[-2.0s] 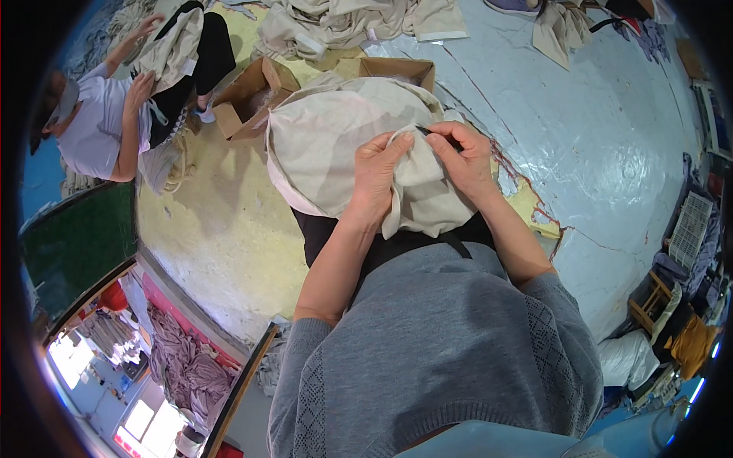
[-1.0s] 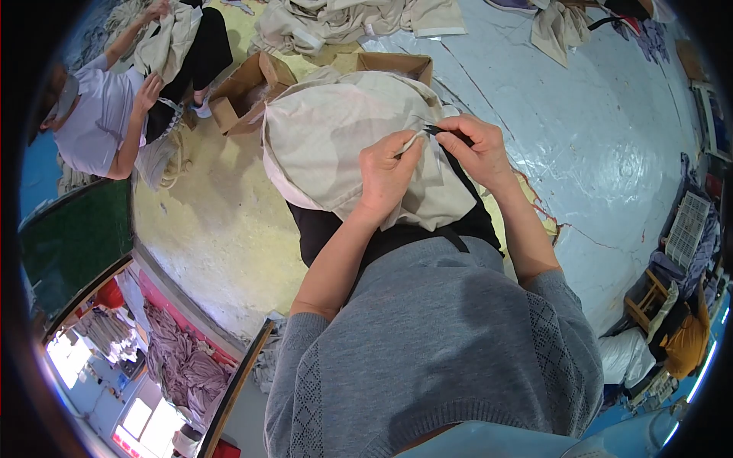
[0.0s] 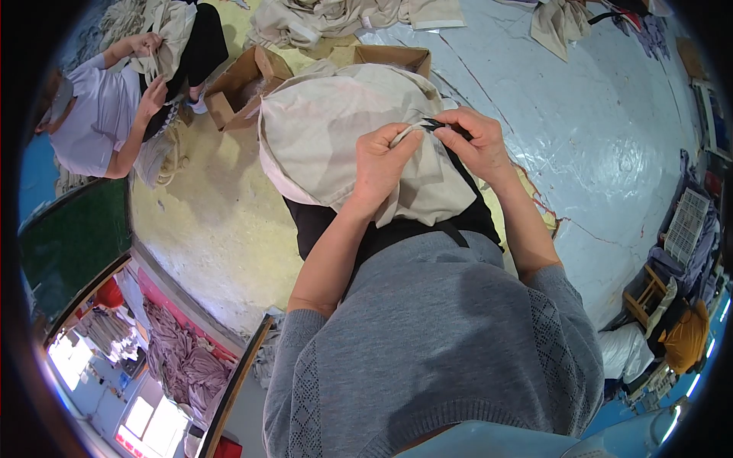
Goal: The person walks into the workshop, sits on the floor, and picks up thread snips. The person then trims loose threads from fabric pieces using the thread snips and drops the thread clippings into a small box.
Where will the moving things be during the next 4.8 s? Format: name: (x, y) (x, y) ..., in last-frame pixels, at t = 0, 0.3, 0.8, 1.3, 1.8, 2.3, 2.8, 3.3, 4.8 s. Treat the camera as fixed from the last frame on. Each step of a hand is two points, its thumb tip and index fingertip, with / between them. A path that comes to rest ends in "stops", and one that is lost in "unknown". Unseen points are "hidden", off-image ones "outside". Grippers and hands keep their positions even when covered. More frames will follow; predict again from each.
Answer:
black thread snips: (444, 126) (443, 128) (445, 130) (455, 124) (451, 133) (453, 133) (450, 140) (446, 141) (465, 160)
left hand: (419, 136)/(420, 136) (417, 137)/(421, 136) (418, 139)/(421, 137) (421, 139)/(422, 139) (427, 141)/(428, 141) (426, 144)/(426, 143) (429, 146)/(425, 147) (431, 148)/(429, 148) (430, 167)/(437, 160)
right hand: (441, 133)/(439, 122) (442, 135)/(438, 124) (442, 135)/(440, 126) (448, 130)/(446, 121) (447, 139)/(446, 128) (448, 137)/(447, 129) (447, 148)/(448, 136) (443, 149)/(443, 137) (464, 167)/(466, 159)

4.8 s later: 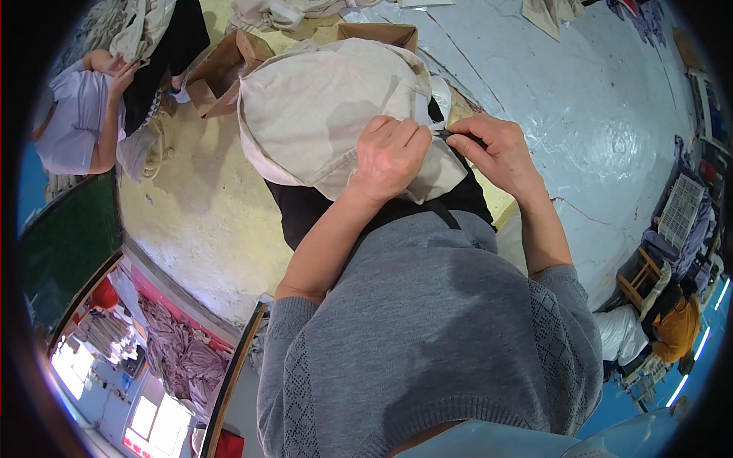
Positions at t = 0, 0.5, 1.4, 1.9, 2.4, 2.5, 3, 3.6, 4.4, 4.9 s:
black thread snips: (455, 135) (455, 137) (463, 134) (457, 110) (458, 91) (448, 94) (427, 84) (399, 79) (399, 57) (422, 43)
left hand: (418, 143)/(424, 136) (422, 142)/(418, 146) (422, 141)/(422, 140) (426, 119)/(424, 119) (321, 100)/(328, 94) (297, 114)/(302, 108) (282, 134)/(258, 125) (353, 76)/(338, 64) (359, 71)/(351, 67) (361, 84)/(360, 73)
right hand: (454, 142)/(456, 134) (454, 142)/(455, 136) (458, 136)/(458, 131) (442, 112)/(438, 109) (438, 96)/(426, 92) (429, 102)/(422, 94) (404, 92)/(405, 83) (384, 86)/(390, 81) (383, 62)/(382, 55) (402, 49)/(401, 56)

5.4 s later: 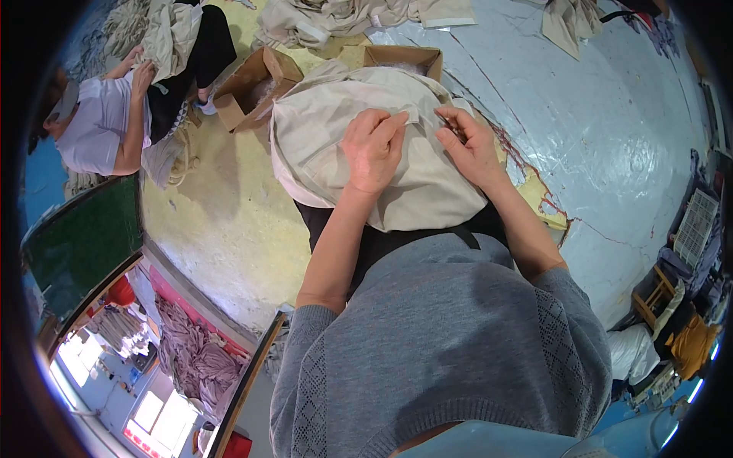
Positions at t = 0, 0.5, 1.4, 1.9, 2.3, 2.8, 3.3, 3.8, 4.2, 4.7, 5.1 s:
black thread snips: (451, 124) (437, 127) (447, 128) (472, 77) (462, 60) (448, 155) (465, 157) (435, 182) (488, 135) (466, 158) (484, 61)
left hand: (401, 128)/(403, 119) (406, 127)/(407, 117) (406, 128)/(407, 118) (402, 125)/(401, 122) (388, 120)/(392, 117) (387, 167)/(389, 161) (376, 181)/(382, 171) (376, 175)/(378, 167) (374, 173)/(375, 165) (370, 172)/(371, 163) (364, 176)/(362, 167)
right hand: (440, 131)/(438, 116) (433, 134)/(434, 118) (429, 131)/(433, 111) (449, 79)/(449, 78) (445, 68)/(445, 49) (430, 160)/(439, 153) (445, 163)/(455, 162) (433, 186)/(426, 174) (462, 145)/(464, 139) (446, 162)/(448, 157) (468, 62)/(469, 57)

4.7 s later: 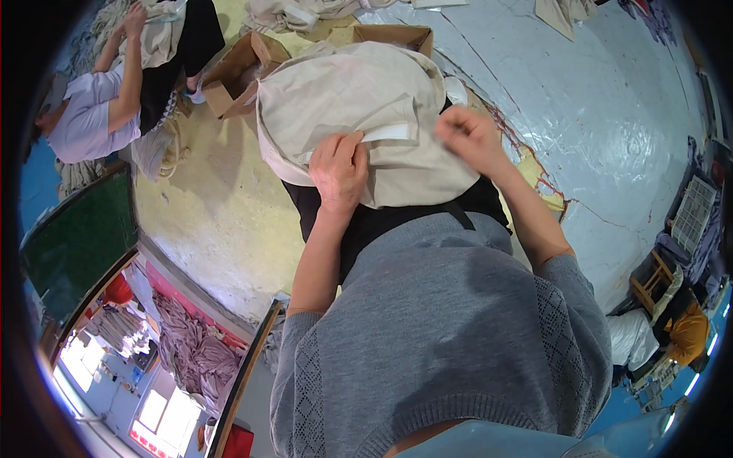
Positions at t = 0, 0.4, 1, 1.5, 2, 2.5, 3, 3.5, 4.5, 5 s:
black thread snips: (458, 128) (475, 32) (459, 55) (420, 41) (539, 4) outside hidden (509, 108) (471, 152) (477, 149)
beige fabric piece with white strip: (359, 125) (365, 122) (350, 123) (350, 125) (310, 93) (293, 107) (236, 130) (355, 134) (350, 139) (338, 148)
left hand: (359, 145)/(359, 136) (352, 149)/(350, 140) (359, 169)/(356, 162) (248, 126)/(242, 126) (172, 175)/(169, 167) (145, 191)/(143, 170) (68, 239)/(61, 220) (284, 231)/(279, 214) (297, 230)/(297, 225) (355, 229)/(337, 213)
right hand: (437, 132)/(439, 128) (458, 33)/(458, 28) (447, 57)/(443, 55) (411, 45)/(419, 41) outside outside unknown

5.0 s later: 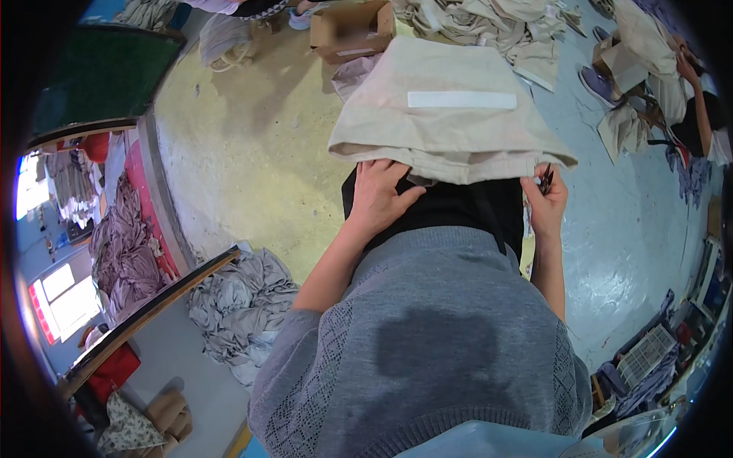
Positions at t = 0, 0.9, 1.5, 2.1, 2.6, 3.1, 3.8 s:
black thread snips: (546, 180) (548, 194) (574, 228) (536, 232) (540, 227) (569, 196) (516, 96)
beige fabric piece with white strip: (449, 117) (450, 135) (447, 139) (453, 131) (461, 140) (474, 147) (459, 110)
left hand: (418, 191)/(411, 168) (435, 227)/(442, 217) (437, 225)/(448, 202) (443, 227)/(449, 197) (440, 220)/(458, 209) (444, 209)/(483, 170) (425, 114)/(446, 103)
right hand: (523, 179)/(532, 180) (532, 198)/(532, 182) (545, 231)/(547, 216) (517, 239)/(518, 217) (531, 227)/(528, 231) (558, 189)/(549, 191) (506, 101)/(505, 91)

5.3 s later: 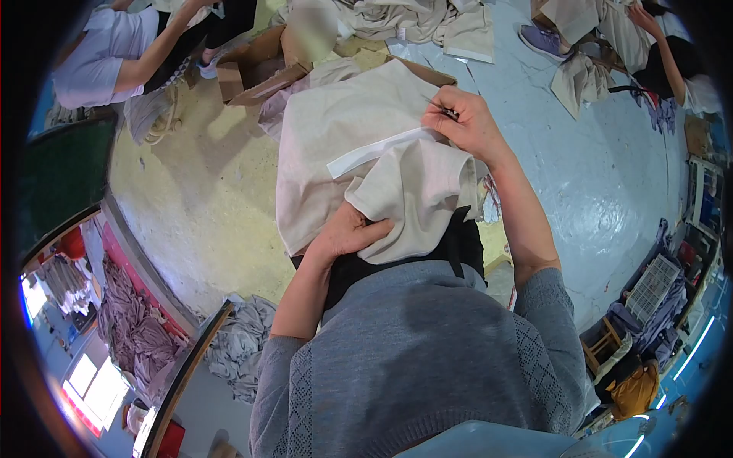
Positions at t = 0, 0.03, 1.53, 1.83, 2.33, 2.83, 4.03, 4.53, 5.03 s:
black thread snips: (447, 112) (448, 111) (459, 74) (417, 55) (332, 64) (335, 67) (458, 80) (493, 108) (509, 105)
beige fabric piece with white strip: (376, 158) (375, 159) (372, 162) (369, 161) (361, 164) (359, 159) (380, 188) (380, 201) (362, 193)
left hand: (391, 227)/(393, 185) (392, 227)/(393, 186) (285, 155)/(266, 138) (299, 102)/(291, 95) (306, 104)/(301, 91) (311, 102)/(307, 91) (369, 233)/(376, 216) (380, 253)/(387, 240) (382, 218)/(392, 184)
right hand: (428, 120)/(434, 115) (426, 119)/(433, 113) (445, 75)/(456, 66) (400, 60)/(405, 48) (322, 77)/(322, 74) (325, 73)/(326, 69) (440, 90)/(442, 89) (472, 111)/(472, 106) (487, 102)/(486, 106)

